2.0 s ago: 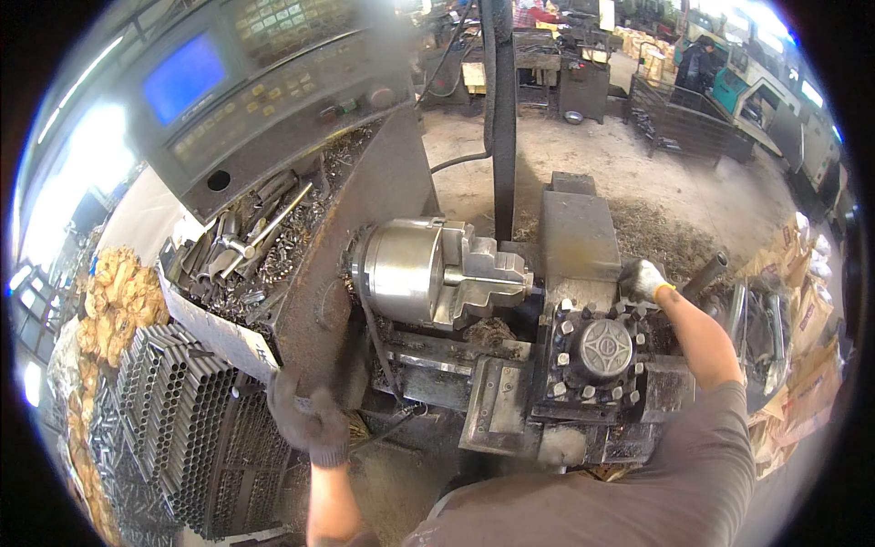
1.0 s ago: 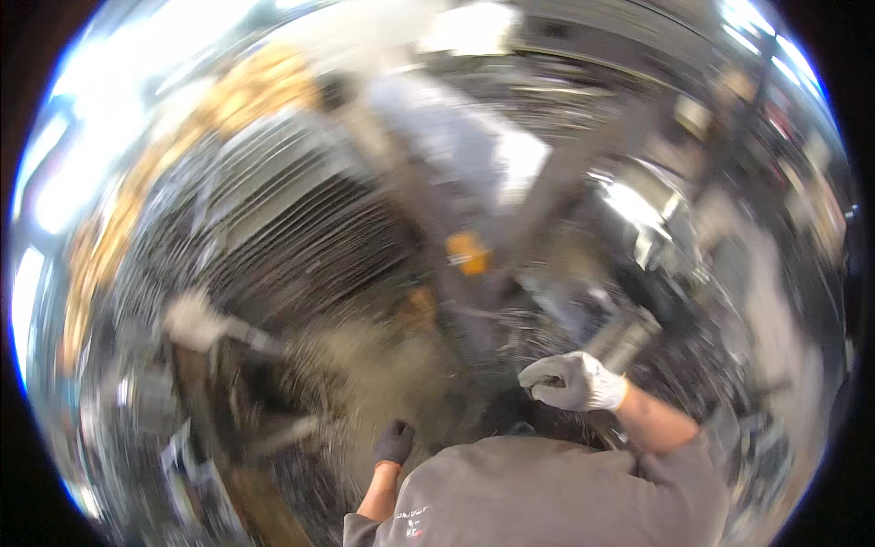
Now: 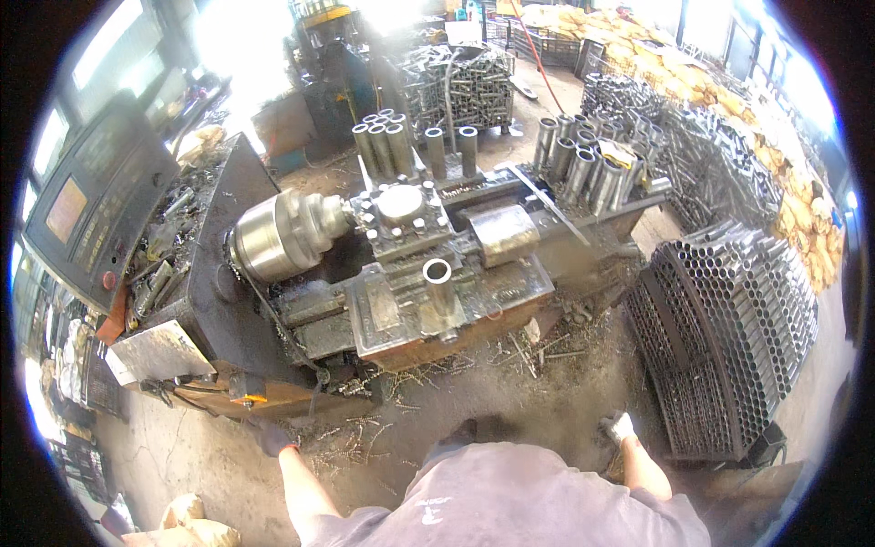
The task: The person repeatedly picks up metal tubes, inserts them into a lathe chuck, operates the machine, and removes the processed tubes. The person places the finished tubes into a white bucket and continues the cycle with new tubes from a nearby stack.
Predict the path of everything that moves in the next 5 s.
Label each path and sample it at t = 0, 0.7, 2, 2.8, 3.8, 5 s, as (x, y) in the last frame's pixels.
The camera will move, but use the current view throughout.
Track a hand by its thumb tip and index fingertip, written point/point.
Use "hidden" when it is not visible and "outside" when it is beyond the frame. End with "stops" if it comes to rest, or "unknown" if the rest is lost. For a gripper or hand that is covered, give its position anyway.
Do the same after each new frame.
short steel tube: (439, 287) (439, 287) (439, 287) (439, 287) (446, 285) (375, 208)
short steel tube: (347, 213) (347, 213) (347, 213) (376, 223) (385, 190) (385, 190)
left hand: (256, 414)/(253, 419) (354, 432)/(351, 437) (398, 452)/(395, 451) (393, 447)/(397, 451) (463, 308)/(449, 281) (286, 240)/(276, 211)
right hand: (600, 421)/(601, 423) (466, 235)/(446, 217) (367, 206)/(367, 200) (408, 218)/(402, 219) (462, 211)/(452, 203) (408, 205)/(412, 197)

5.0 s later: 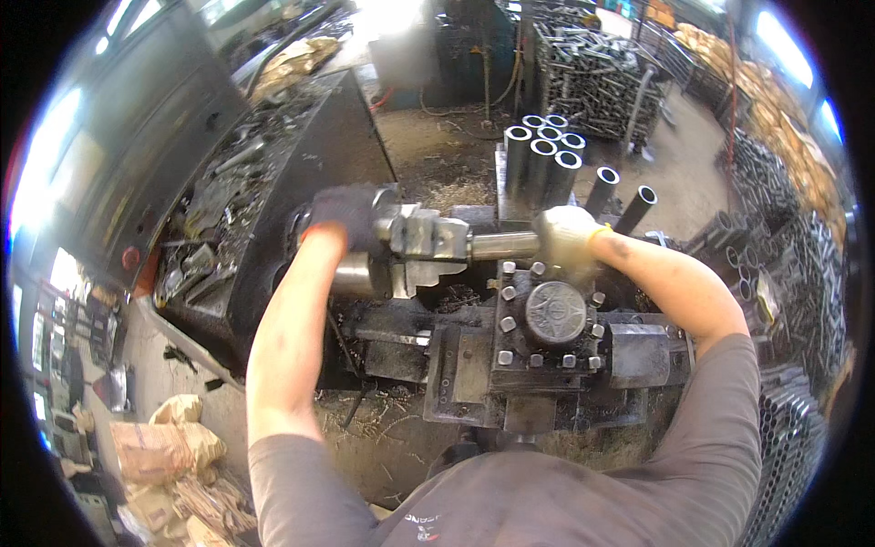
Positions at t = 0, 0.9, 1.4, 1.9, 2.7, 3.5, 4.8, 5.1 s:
short steel tube: (505, 246) (488, 249) (476, 252) (476, 252) (476, 252) hidden hidden hidden
short steel tube: (539, 264) (539, 264) (537, 234) (645, 207) (511, 470) outside outside outside
left hand: (377, 253)/(372, 203) (292, 423)/(310, 422) (279, 408)/(290, 413) (183, 272)/(159, 257) (504, 482)/(489, 452) outside outside outside
right hand: (545, 256)/(552, 245) (471, 248)/(460, 215) (549, 249)/(541, 233) (639, 223)/(648, 205) (495, 497)/(487, 486) outside unknown

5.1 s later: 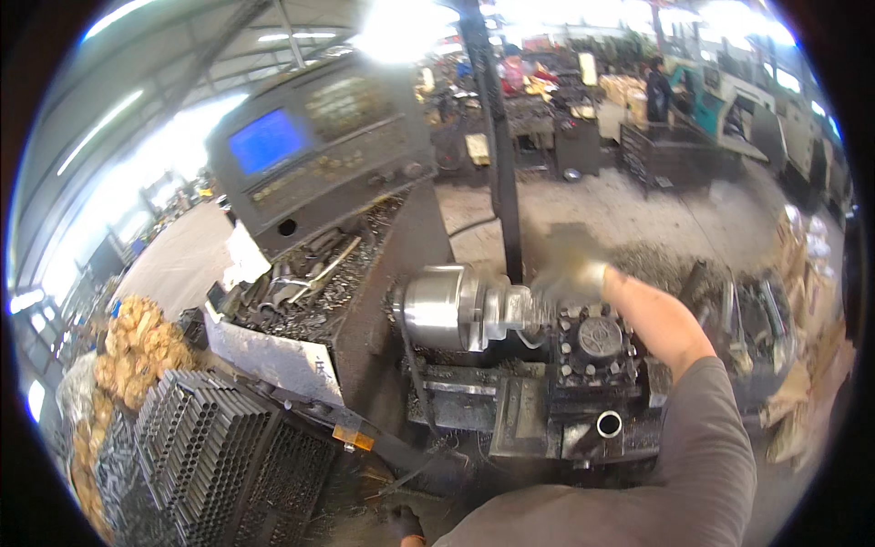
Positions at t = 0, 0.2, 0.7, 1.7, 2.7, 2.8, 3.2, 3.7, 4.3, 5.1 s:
short steel tube: hidden (532, 310) (536, 312) (685, 502) hidden hidden hidden hidden hidden hidden
short steel tube: (597, 432) (597, 432) (597, 432) (597, 432) (562, 282) (565, 296) (546, 313) (534, 304) (534, 304) hidden
left hand: (404, 502)/(402, 506) (426, 532)/(420, 534) (445, 506)/(441, 500) (417, 367)/(397, 347) (399, 468)/(395, 465) (385, 467)/(376, 464) (331, 457)/(347, 452) (344, 456)/(349, 455) (393, 231)/(365, 199) outside
right hand: (556, 298)/(548, 288) (611, 257)/(613, 258) (549, 322)/(543, 309) (690, 488)/(696, 487) (600, 299)/(597, 287) (596, 308)/(599, 298) (561, 322)/(554, 306) (556, 305)/(546, 274) (651, 389)/(640, 368) (459, 511)/(452, 506)

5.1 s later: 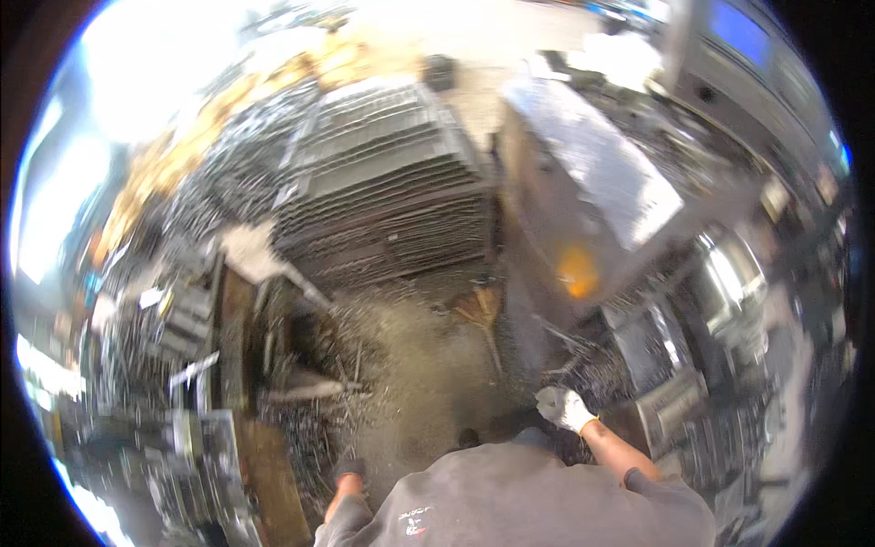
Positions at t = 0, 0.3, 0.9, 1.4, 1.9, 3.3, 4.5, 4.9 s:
short steel tube: hidden hidden hidden hidden hidden (280, 230) (221, 533) (209, 535)
short steel tube: hidden hidden hidden hidden hidden (290, 219) (203, 499) (203, 499)
left hand: (366, 465)/(361, 463) (356, 516)/(354, 517) outside outside outside (299, 382)/(306, 387) (248, 516)/(243, 519) outside
right hand: (542, 408)/(539, 397) (531, 406)/(533, 407) (419, 345)/(418, 344) (388, 383)/(395, 382) (351, 268)/(365, 262) (303, 250)/(303, 244) (175, 485)/(164, 488) (187, 515)/(189, 517)

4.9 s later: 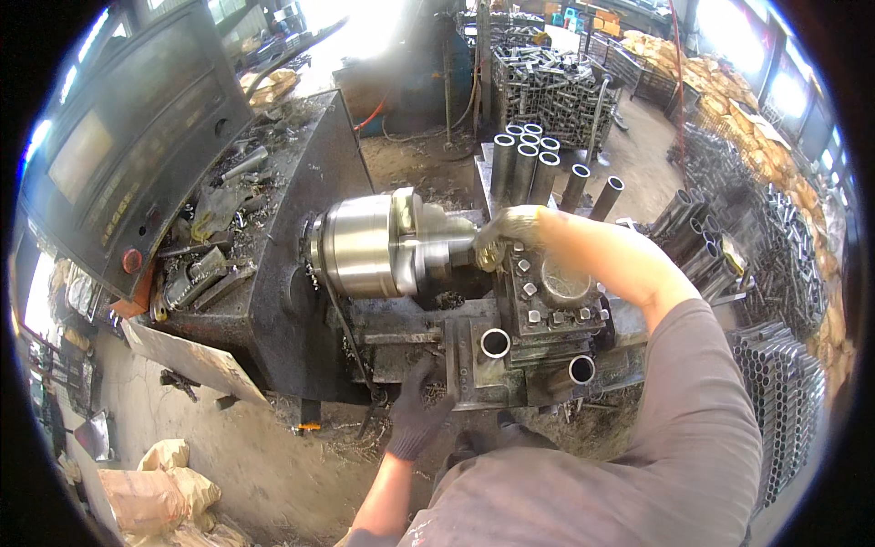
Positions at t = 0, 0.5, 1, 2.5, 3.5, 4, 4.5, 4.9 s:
short steel tube: (465, 253) (465, 253) (504, 242) hidden (548, 202) (534, 381) (492, 542) outside
short steel tube: (492, 350) (492, 350) (492, 350) (501, 242) (484, 240) stops
left hand: (449, 400)/(424, 365) (429, 354)/(415, 321) (486, 240)/(481, 219) (351, 391)/(358, 389) (224, 366)/(203, 358) (201, 238)/(166, 208) (430, 520)/(420, 521) (484, 544)/(480, 543)
right hand: (486, 254)/(473, 246) (488, 191)/(485, 186) (499, 249)/(492, 255) (532, 258)/(535, 247) (567, 223)/(565, 206) (563, 364)/(564, 356) (509, 521)/(504, 511) outside

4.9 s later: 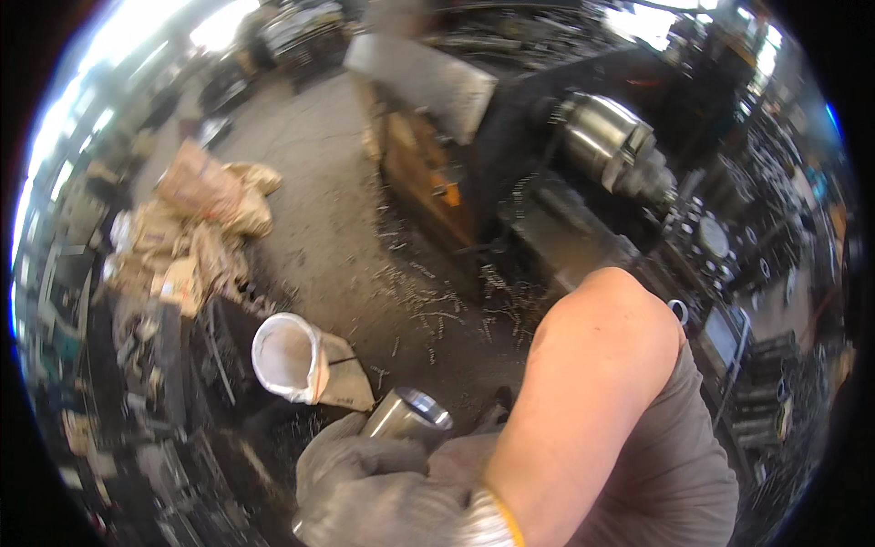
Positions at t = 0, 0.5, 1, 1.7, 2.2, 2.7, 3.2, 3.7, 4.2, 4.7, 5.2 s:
short steel tube: (402, 423) (223, 508) (227, 508) (221, 517) (221, 517) (221, 517) (221, 517) (217, 518) outside outside outside
short steel tube: hidden hidden outside outside outside outside (137, 458) hidden hidden hidden hidden
left hand: (425, 432)/(421, 431) (386, 529)/(392, 531) outside outside (452, 510)/(461, 507) outside outside outside outside outside outside
right hand: (345, 482)/(353, 451) (257, 507)/(243, 495) (247, 512)/(236, 508) outside (155, 511)/(152, 505) outside/(218, 546) (155, 448)/(143, 438) (217, 514)/(206, 515) (171, 525)/(167, 526) outside (171, 541)/outside

